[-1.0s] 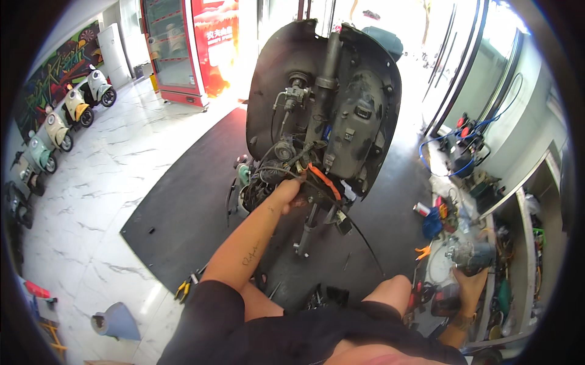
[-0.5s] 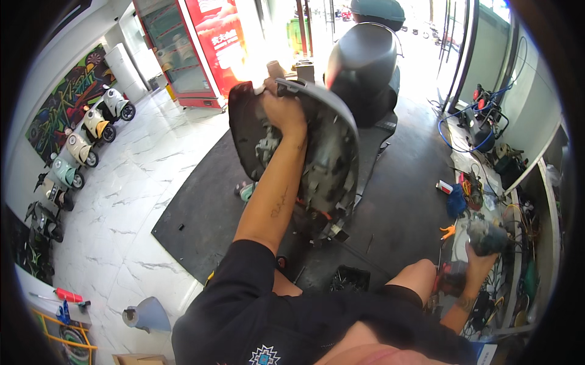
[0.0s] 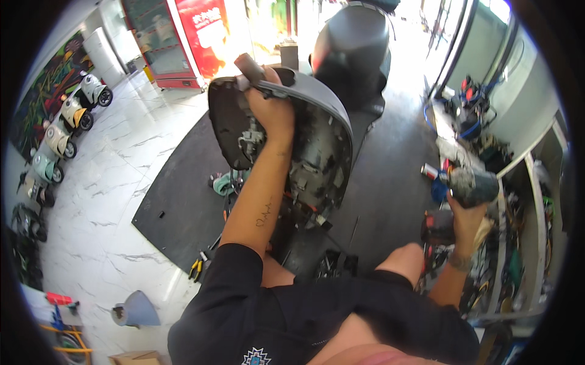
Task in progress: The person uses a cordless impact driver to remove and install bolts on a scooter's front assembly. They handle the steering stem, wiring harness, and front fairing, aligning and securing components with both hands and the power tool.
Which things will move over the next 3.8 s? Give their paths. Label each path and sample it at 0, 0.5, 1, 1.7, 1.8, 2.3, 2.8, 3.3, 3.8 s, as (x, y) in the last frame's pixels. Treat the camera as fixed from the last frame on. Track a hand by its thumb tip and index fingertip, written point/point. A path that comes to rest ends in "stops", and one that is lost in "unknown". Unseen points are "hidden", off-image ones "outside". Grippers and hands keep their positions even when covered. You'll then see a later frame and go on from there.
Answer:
black cordless impact driver: (466, 197) (402, 193) (386, 212) (383, 219) stops
short metal tube socket: (250, 71) (252, 74) (226, 99) (178, 288) (187, 298) (212, 309) (217, 306) (217, 306) hidden
left hand: (271, 71)/(273, 76) (280, 101)/(272, 99) (265, 112)/(255, 106) (189, 284)/(183, 287) (201, 298)/(195, 301) (224, 316)/(221, 318) (224, 322)/(223, 329) (233, 346)/(236, 357) (218, 305)/(214, 303)
right hand: (449, 193)/(471, 180) (392, 190)/(412, 181) (379, 210)/(393, 208) (384, 221)/(386, 221) (387, 224)/(388, 225) (394, 234)/(395, 235) (390, 242)/(390, 245) (383, 236)/(385, 239) (372, 257)/(375, 251)

